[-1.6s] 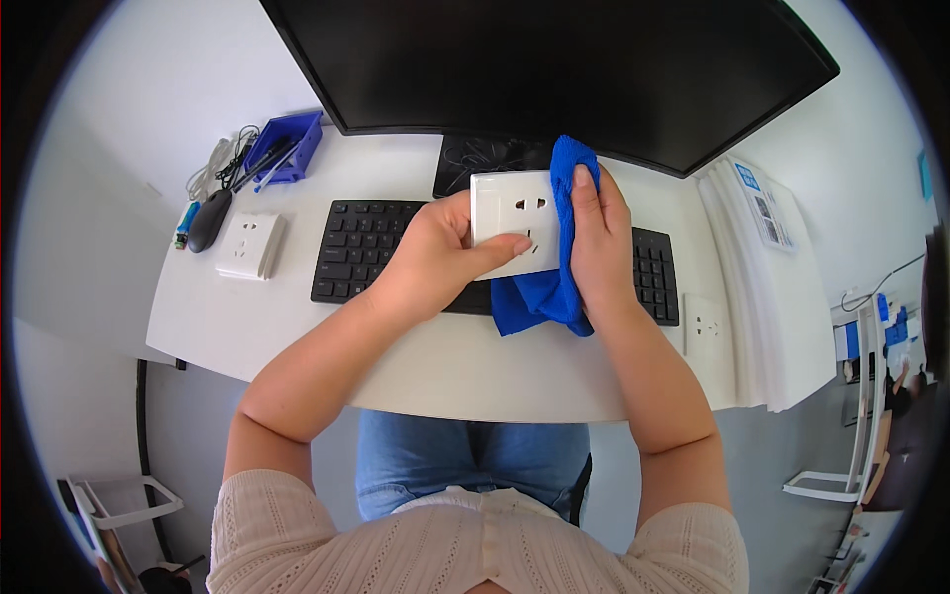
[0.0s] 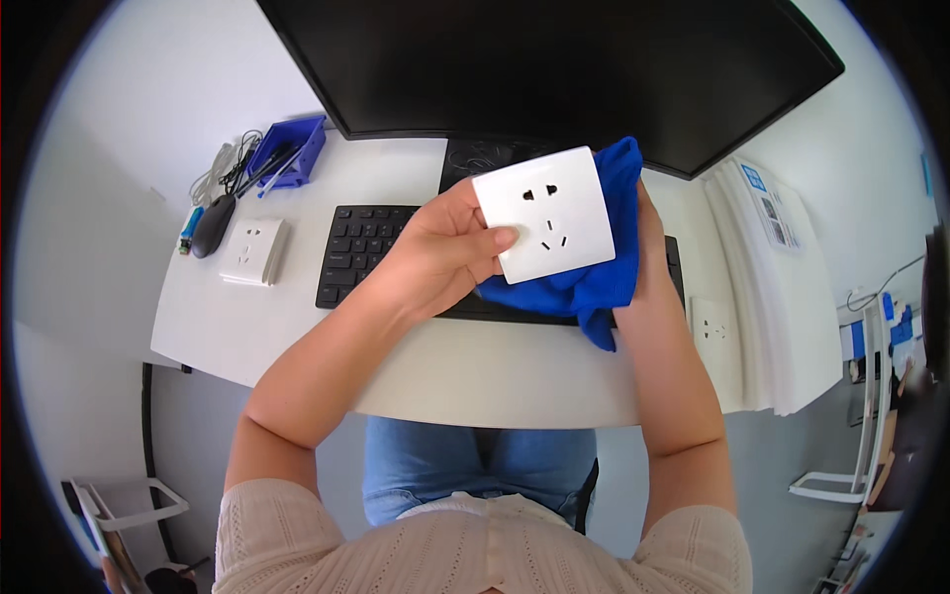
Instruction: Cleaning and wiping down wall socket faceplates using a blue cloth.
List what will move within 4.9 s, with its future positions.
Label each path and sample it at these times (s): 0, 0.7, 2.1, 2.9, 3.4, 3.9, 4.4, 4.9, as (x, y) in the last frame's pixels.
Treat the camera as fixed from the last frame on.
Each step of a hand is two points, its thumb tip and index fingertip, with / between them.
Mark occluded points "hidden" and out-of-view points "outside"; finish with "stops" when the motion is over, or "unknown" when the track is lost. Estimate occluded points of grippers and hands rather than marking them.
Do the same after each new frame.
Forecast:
blue cleaning cloth: (601, 260) (502, 296) (500, 290) (499, 293) (501, 299) (494, 301) (503, 295) (515, 289)
white socket faceplate: (545, 215) (489, 226) (485, 209) (490, 210) (512, 226) (498, 212) (499, 217) (484, 206)
left hand: (512, 231)/(531, 182) (506, 219)/(491, 182) (407, 161)/(506, 147) (408, 153)/(510, 143) (443, 168)/(540, 165) (427, 155)/(523, 148) (410, 158)/(520, 149) (398, 146)/(501, 133)
right hand: (625, 165)/(574, 154) (534, 214)/(506, 169) (508, 236)/(491, 199) (514, 234)/(494, 189) (505, 237)/(481, 200) (495, 254)/(473, 221) (520, 228)/(502, 185) (530, 217)/(512, 176)

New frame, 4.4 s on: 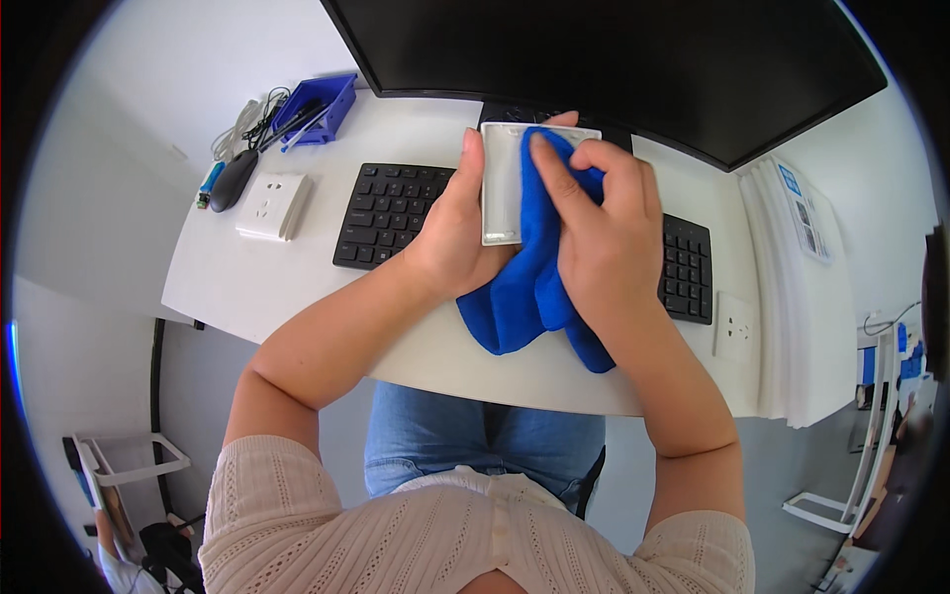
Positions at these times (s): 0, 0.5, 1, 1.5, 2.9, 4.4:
blue cleaning cloth: (534, 267) (547, 263) (548, 264) (524, 272) (512, 282) (547, 280)
white socket faceplate: (537, 186) (522, 172) (510, 158) (501, 152) (516, 156) (519, 159)
left hand: (449, 114)/(564, 119) (437, 101)/(545, 102) (422, 96)/(535, 87) (417, 103)/(526, 88) (438, 88)/(556, 110) (451, 86)/(551, 103)
right hand: (558, 199)/(543, 153) (569, 190)/(555, 145) (573, 191)/(556, 154) (550, 195)/(543, 154) (514, 234)/(487, 205) (561, 217)/(547, 199)

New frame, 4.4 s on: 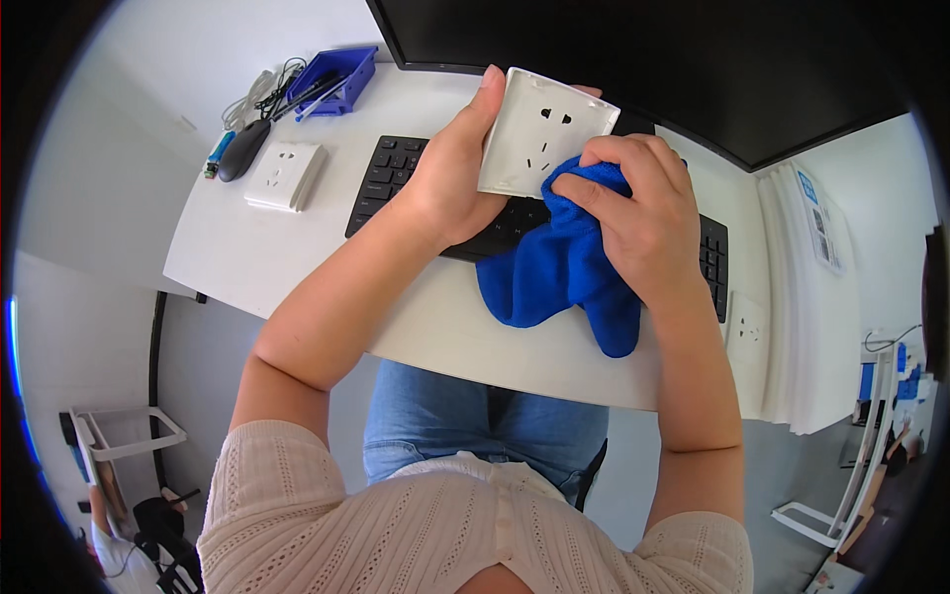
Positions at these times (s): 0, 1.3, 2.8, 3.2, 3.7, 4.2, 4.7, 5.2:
blue cleaning cloth: (567, 264) (566, 234) (607, 243) (699, 224) (613, 214) (604, 222) (599, 226) (597, 224)
white socket faceplate: (546, 138) (530, 131) hidden (442, 62) (286, 157) (285, 166) (293, 163) (264, 133)
left hand: (482, 57)/(581, 84) (478, 67)/(558, 78) (596, 225)/(617, 218) (378, 51)/(395, 23) (256, 148)/(260, 139) (261, 155)/(252, 146) (320, 171)/(263, 134) (298, 137)/(245, 136)
right hand: (586, 201)/(572, 181) (593, 191)/(558, 159) (651, 152)/(663, 144) (695, 146)/(695, 129) (668, 132)/(662, 149) (650, 135)/(649, 151) (640, 138)/(647, 167) (641, 135)/(645, 160)

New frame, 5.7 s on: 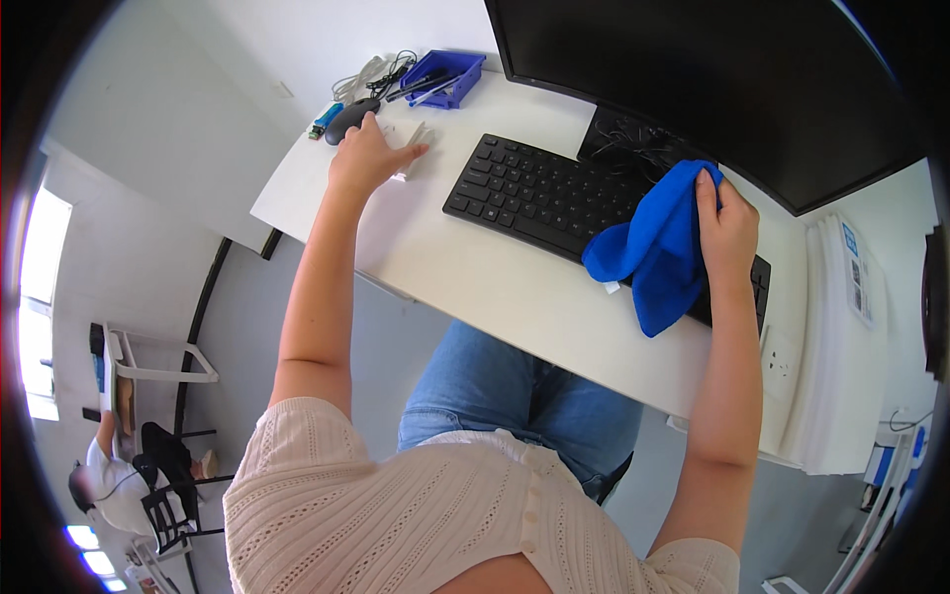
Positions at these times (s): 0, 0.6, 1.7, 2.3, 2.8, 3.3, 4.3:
blue cleaning cloth: (659, 245) (600, 255) (602, 212) (601, 215) (628, 210) (627, 247) (559, 257)
white socket faceplate: (395, 146) (602, 191) (390, 137) stops
white socket faceplate: (779, 361) (779, 361) (779, 361) (779, 361) (779, 361) (773, 364) (613, 259)
left hand: (426, 155)/(369, 123) (561, 198)/(643, 147) (406, 148)/(375, 103) (410, 153)/(385, 117) (638, 222)/(630, 178) (618, 159)/(640, 187) (537, 240)/(568, 232)
right hand: (698, 172)/(701, 189) (626, 194)/(623, 166) (621, 219)/(626, 176) (618, 224)/(622, 181) (633, 188)/(670, 107) (746, 406)/(780, 339) (570, 308)/(625, 210)

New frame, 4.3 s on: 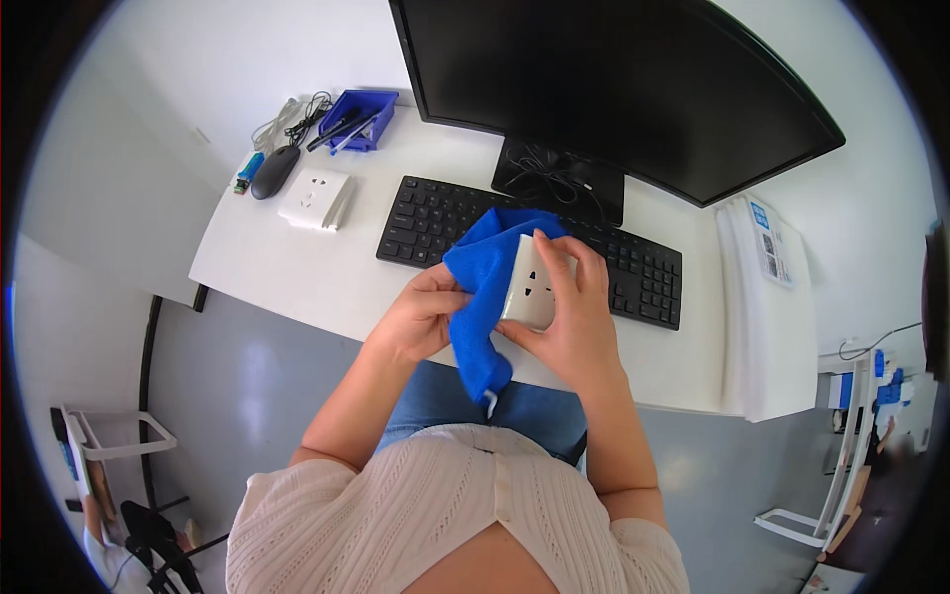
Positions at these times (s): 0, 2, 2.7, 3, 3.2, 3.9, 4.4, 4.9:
blue cleaning cloth: (487, 285) (514, 335) (512, 336) (522, 330) (525, 334) (501, 338) (523, 329) (522, 348)
white socket faceplate: (536, 285) hidden (546, 336) (555, 332) (568, 315) stops
left hand: (466, 274)/(492, 260) (540, 312)/(534, 304) (544, 289)/(535, 293) (511, 264)/(520, 267) (536, 304)/(535, 277) (540, 312)/(546, 290) (534, 272)/(536, 277) (545, 336)/(547, 311)
right hand: (504, 326)/(541, 237) (553, 318)/(548, 323) (543, 332)/(563, 320) (566, 328)/(569, 315) (593, 317)/(586, 303) (604, 312)/(588, 298) (574, 319)/(570, 300) (607, 311)/(592, 300)

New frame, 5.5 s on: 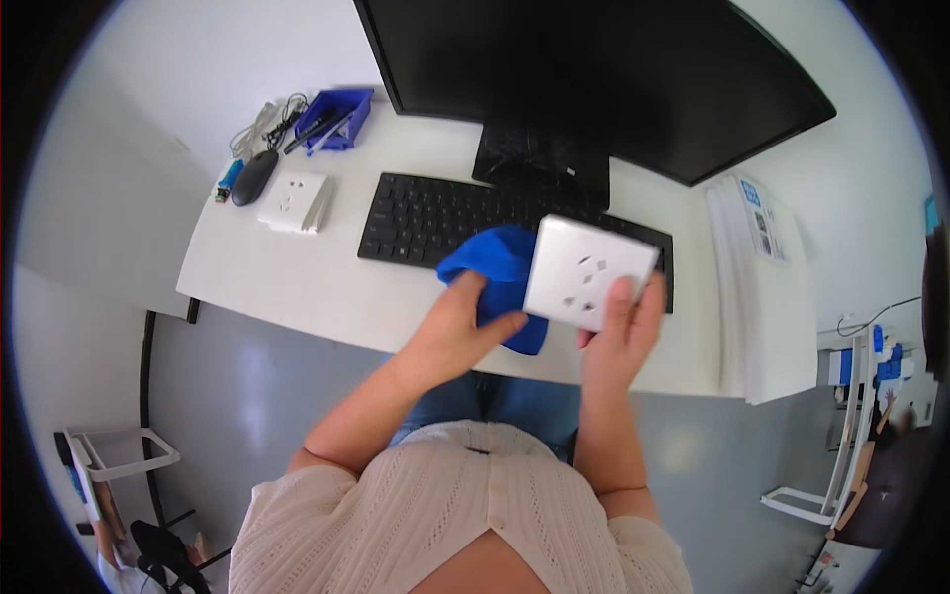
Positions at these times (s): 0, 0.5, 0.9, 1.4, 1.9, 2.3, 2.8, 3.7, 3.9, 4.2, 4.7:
blue cleaning cloth: (497, 275) (514, 286) (514, 286) (521, 294) (547, 295) (622, 278) (529, 308) (528, 240) (540, 286) (597, 262) (560, 287)
white socket faceplate: (588, 276) (526, 287) (469, 244) (503, 268) (532, 328) (528, 300) (524, 299) (516, 298) (540, 331) (539, 304) (542, 320)
left hand: (516, 321)/(501, 276) (483, 277)/(477, 234) (421, 247)/(446, 233) (465, 286)/(481, 266) (501, 342)/(520, 314) (485, 307)/(506, 285) (492, 353)/(503, 327) (502, 341)/(512, 301) (522, 357)/(533, 334) (506, 341)/(521, 311) (503, 359)/(516, 333)
right hand: (636, 283)/(630, 272) (561, 275)/(549, 276) (518, 316)/(540, 266) (481, 359)/(482, 311) (535, 279)/(552, 248) (685, 271)/(644, 244) (481, 312)/(478, 278) (510, 296)/(559, 224) (584, 260)/(575, 235) (673, 270)/(624, 233) (598, 255)/(575, 260)

